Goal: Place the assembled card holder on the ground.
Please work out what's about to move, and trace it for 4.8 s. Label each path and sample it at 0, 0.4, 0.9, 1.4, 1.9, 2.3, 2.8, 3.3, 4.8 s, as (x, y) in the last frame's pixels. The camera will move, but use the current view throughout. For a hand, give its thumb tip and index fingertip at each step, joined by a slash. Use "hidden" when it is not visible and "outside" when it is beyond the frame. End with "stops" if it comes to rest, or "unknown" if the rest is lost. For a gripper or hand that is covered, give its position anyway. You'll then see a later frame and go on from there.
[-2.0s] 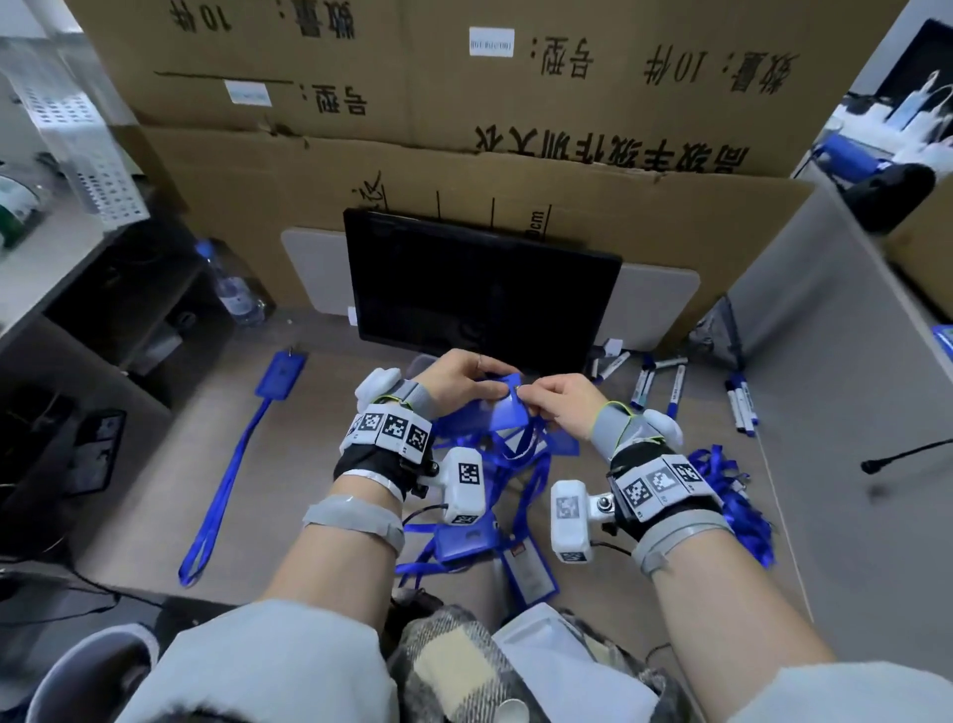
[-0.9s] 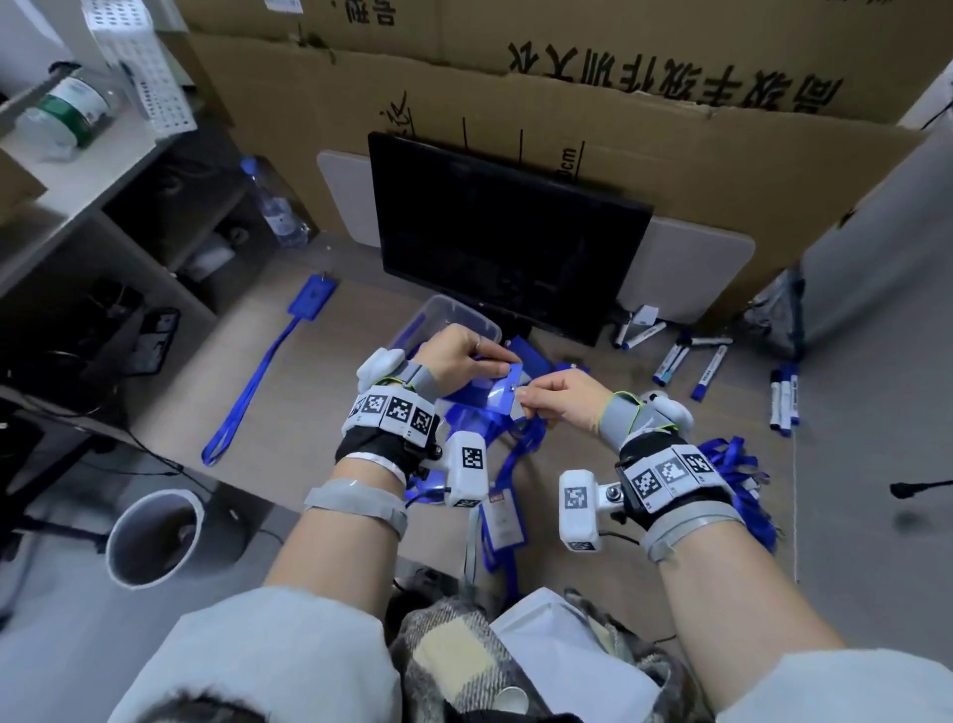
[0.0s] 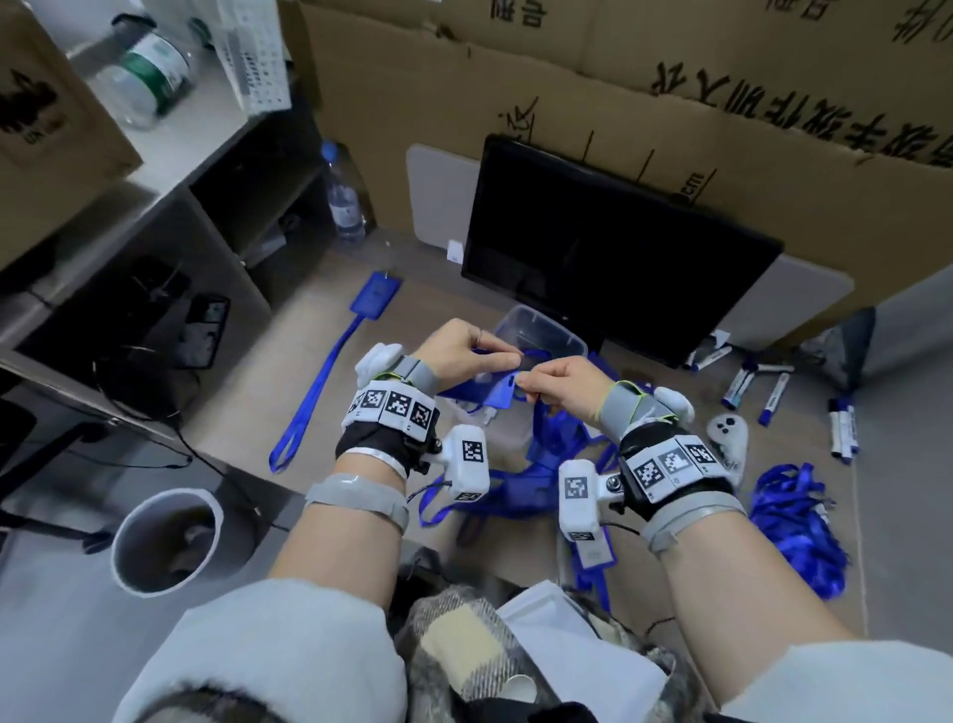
blue card holder: (485, 391) (423, 372) (397, 364) (367, 345) (364, 353) (350, 334) (317, 280) (341, 280) (415, 297)
blue lanyard: (545, 435) (482, 416) (439, 403) (434, 388) (429, 388) (404, 370) (349, 340) (261, 365) (362, 335)
left hand: (517, 361)/(518, 360) (459, 342)/(457, 344) (416, 328)/(420, 339) (376, 286)/(378, 314) (373, 290)/(371, 309) (348, 263)/(351, 271) (318, 263)/(329, 268) (318, 281)/(323, 297) (374, 317)/(379, 324)
right hand: (517, 378)/(532, 403) (452, 366)/(465, 393) (438, 329)/(435, 354) (394, 311)/(390, 334) (398, 306)/(396, 309) (345, 296)/(348, 287) (317, 247)/(325, 238) (359, 241)/(363, 247) (422, 290)/(425, 304)

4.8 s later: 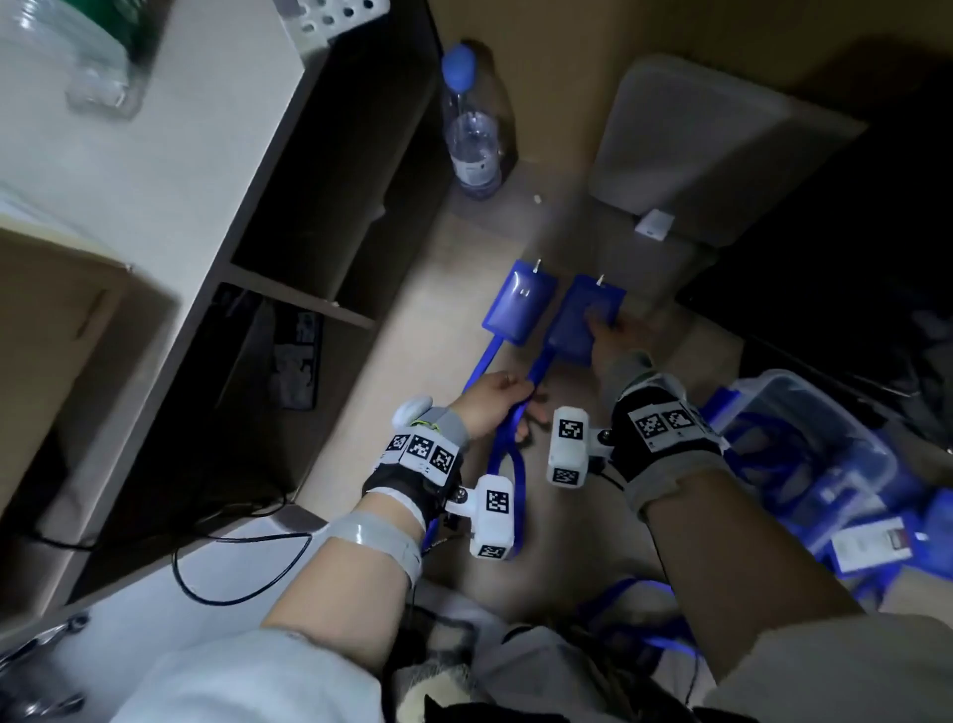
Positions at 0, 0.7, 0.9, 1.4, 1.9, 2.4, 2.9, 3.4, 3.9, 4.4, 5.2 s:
blue card holder: (584, 318) (569, 322) (571, 320) (570, 314) (569, 309) (581, 298) (579, 298) (570, 318) (562, 319) (569, 321) (565, 311)
blue lanyard: (514, 417) (519, 421) (514, 420) (505, 417) (497, 421) (502, 418) (508, 422) (502, 449) (503, 456) (490, 458) (491, 441)
left hand: (530, 384)/(538, 399) (517, 415)/(517, 392) (511, 421)/(518, 398) (491, 425)/(510, 412) (487, 432)/(499, 417) (487, 429)/(500, 414) (495, 436)/(504, 418) (480, 467)/(495, 455) (479, 470)/(488, 459) (464, 488)/(475, 482) (457, 483)/(467, 476)
right hand: (598, 313)/(596, 326) (572, 349)/(579, 326) (549, 349)/(571, 323) (551, 343)/(581, 308) (544, 352)/(588, 299) (582, 341)/(595, 295) (546, 361)/(563, 321) (551, 384)/(551, 344) (546, 385)/(543, 349) (538, 396)/(547, 354) (550, 375)/(559, 342)

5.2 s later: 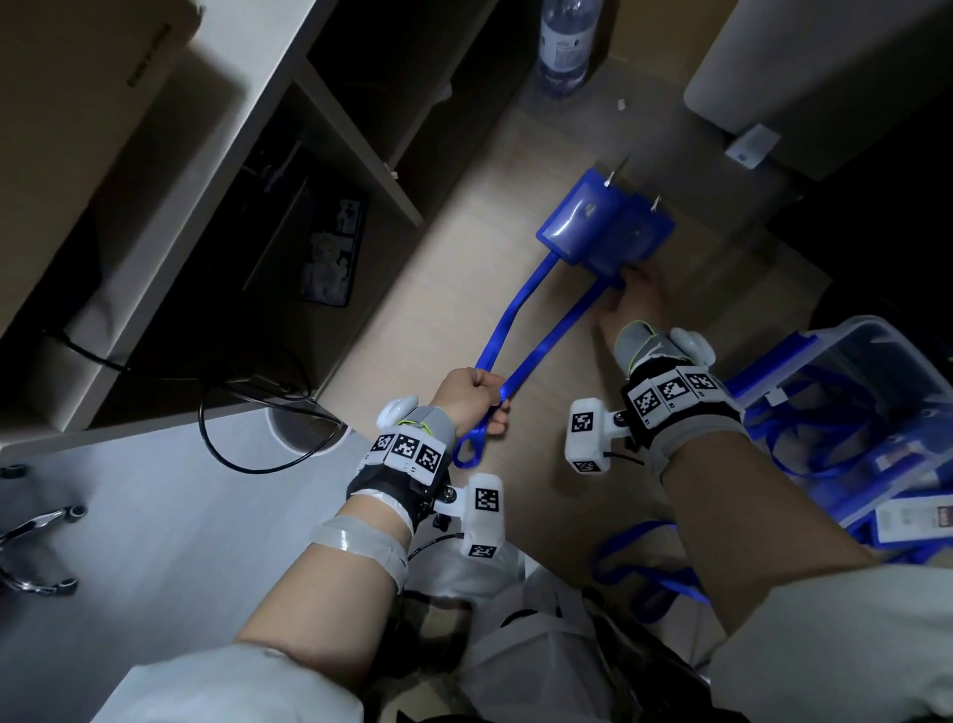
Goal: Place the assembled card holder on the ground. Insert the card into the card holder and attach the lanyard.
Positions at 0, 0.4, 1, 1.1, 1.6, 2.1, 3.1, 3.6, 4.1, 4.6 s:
blue lanyard: (532, 362) (526, 373) (516, 385) stops
blue card holder with white card: hidden hidden hidden hidden (799, 702) (803, 679) (810, 649) outside outside outside
left hand: (491, 399)/(503, 393) (499, 415)/(505, 398) (474, 442)/(473, 419) (469, 443)/(465, 418) (455, 421)/(464, 405) (658, 503)/(673, 485) (843, 605)/(848, 601) outside outside outside
right hand: (607, 300)/(620, 267) (583, 318)/(587, 287) (538, 403)/(539, 371) (530, 415)/(531, 390) (508, 428)/(508, 414) (699, 496)/(707, 487) (812, 662)/(837, 660) outside outside outside

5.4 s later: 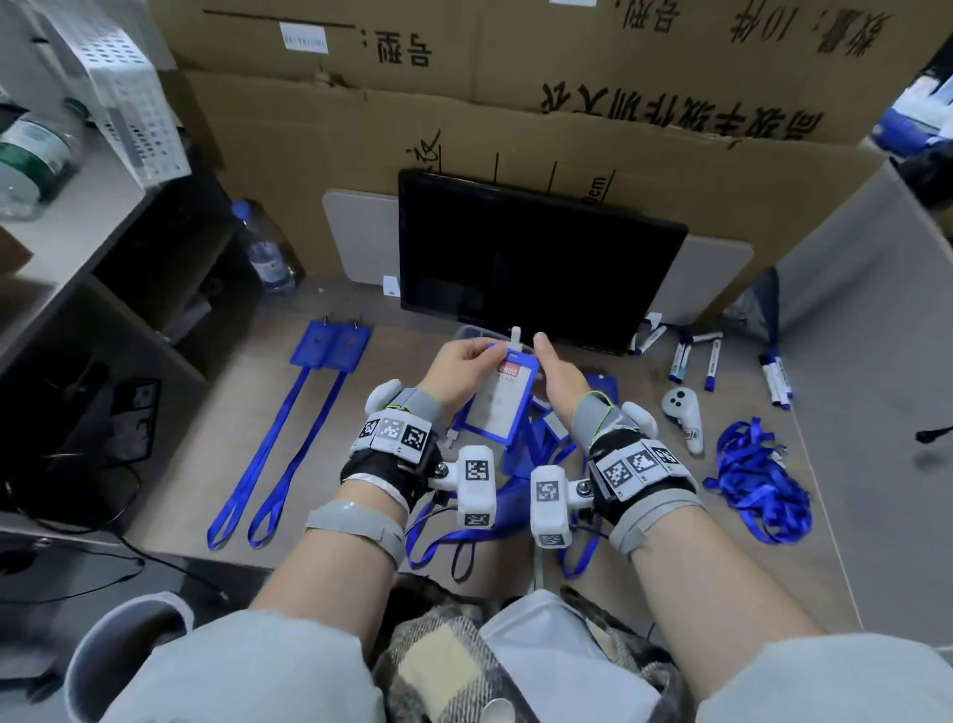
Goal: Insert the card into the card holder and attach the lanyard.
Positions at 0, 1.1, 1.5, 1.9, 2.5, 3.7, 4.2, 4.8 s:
blue card holder with white card: (502, 397) (446, 392) (500, 384) (643, 400) (734, 419) (731, 393) (756, 421) (760, 434)
blue lanyard: hidden hidden hidden hidden hidden (752, 441) (775, 446) (790, 446)
left hand: (505, 347)/(515, 355) (445, 360)/(450, 367) (491, 356)/(495, 366) (634, 377)/(622, 380) (718, 404)/(709, 409) (710, 381)/(707, 386) (719, 405)/(724, 380) (735, 400)/(737, 406)
right hand: (534, 340)/(515, 373) (516, 351)/(507, 334) (559, 387)/(552, 379) (677, 426)/(668, 420) (771, 453)/(765, 460) (756, 442)/(767, 441) (765, 416)/(746, 399) (755, 389)/(747, 392)

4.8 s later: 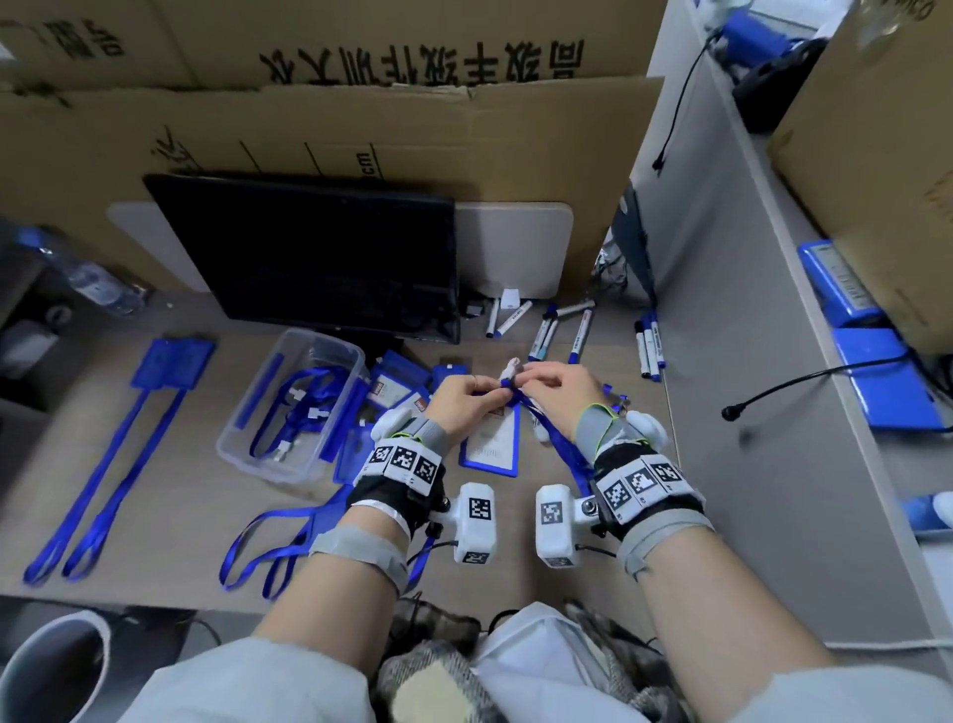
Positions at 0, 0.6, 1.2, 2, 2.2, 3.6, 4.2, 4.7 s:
blue card holder with white card: (493, 437) (451, 411) (383, 404) (222, 409) (195, 414) (174, 408) (164, 356) (123, 392)
blue lanyard: (558, 441) (536, 431) (383, 461) (258, 443) (242, 449) (228, 481) (190, 474) (93, 555)
left hand: (510, 393)/(511, 399) (461, 382)/(444, 372) (392, 372)/(391, 376) (224, 389)/(222, 349) (196, 395)/(195, 355) (145, 381)/(171, 381) (132, 381)/(148, 405) (80, 439)/(109, 459)
right hand: (523, 379)/(513, 383) (488, 348)/(472, 358) (419, 359)/(416, 346) (245, 348)/(243, 345) (222, 354)/(225, 352) (189, 412)/(170, 400) (184, 358)/(188, 382) (136, 421)/(140, 433)

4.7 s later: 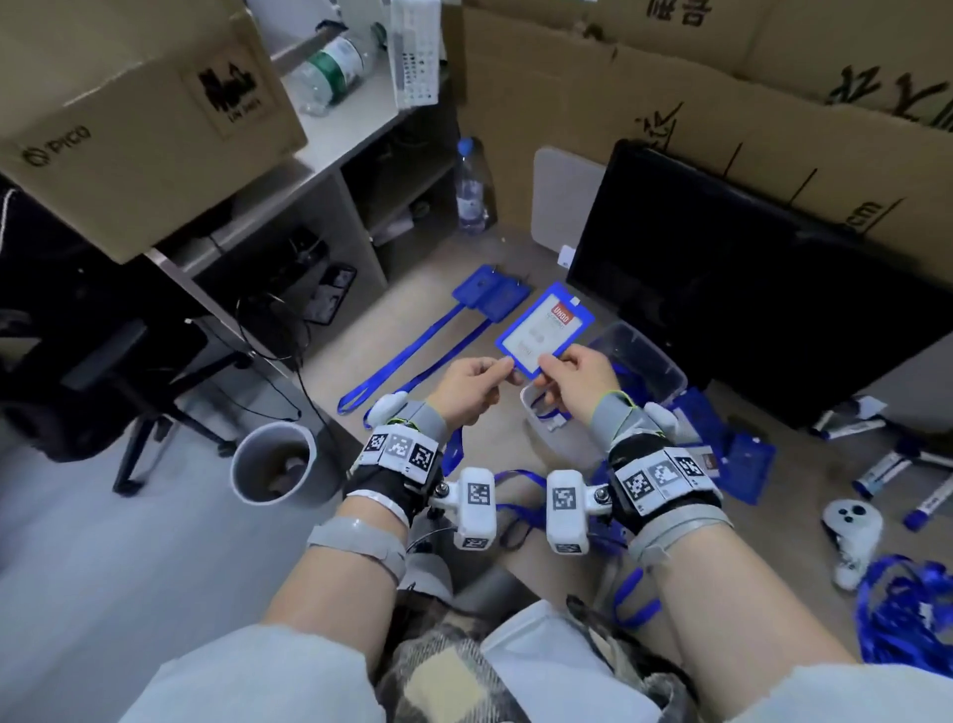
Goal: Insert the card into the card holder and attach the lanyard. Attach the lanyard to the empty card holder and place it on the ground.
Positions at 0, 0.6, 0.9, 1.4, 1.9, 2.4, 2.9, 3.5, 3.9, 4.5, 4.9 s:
blue card holder with white card: (545, 331) (509, 302) (511, 291) (519, 304) (529, 309) (525, 308) (527, 318) stops
blue lanyard: (454, 444) (421, 355) (421, 349) (446, 350) (457, 353) (455, 358) (462, 370) (460, 383) stops
left hand: (511, 356)/(516, 382) (432, 324)/(439, 345) (438, 316)/(444, 331) (464, 318)/(470, 332) (469, 321)/(470, 337) (467, 328)/(468, 342) (452, 357)/(454, 365) (427, 366)/(434, 371) (390, 382)/(400, 382) (499, 428)/(504, 430) (571, 497)/(568, 484)
right hand: (543, 360)/(542, 373) (498, 326)/(505, 328) (503, 318)/(501, 316) (522, 328)/(515, 328) (526, 331)/(516, 331) (518, 328)/(512, 332) (509, 331)/(508, 334) (496, 372)/(493, 365) (436, 424)/(437, 419) (558, 497)/(579, 491) (612, 536)/(611, 518)

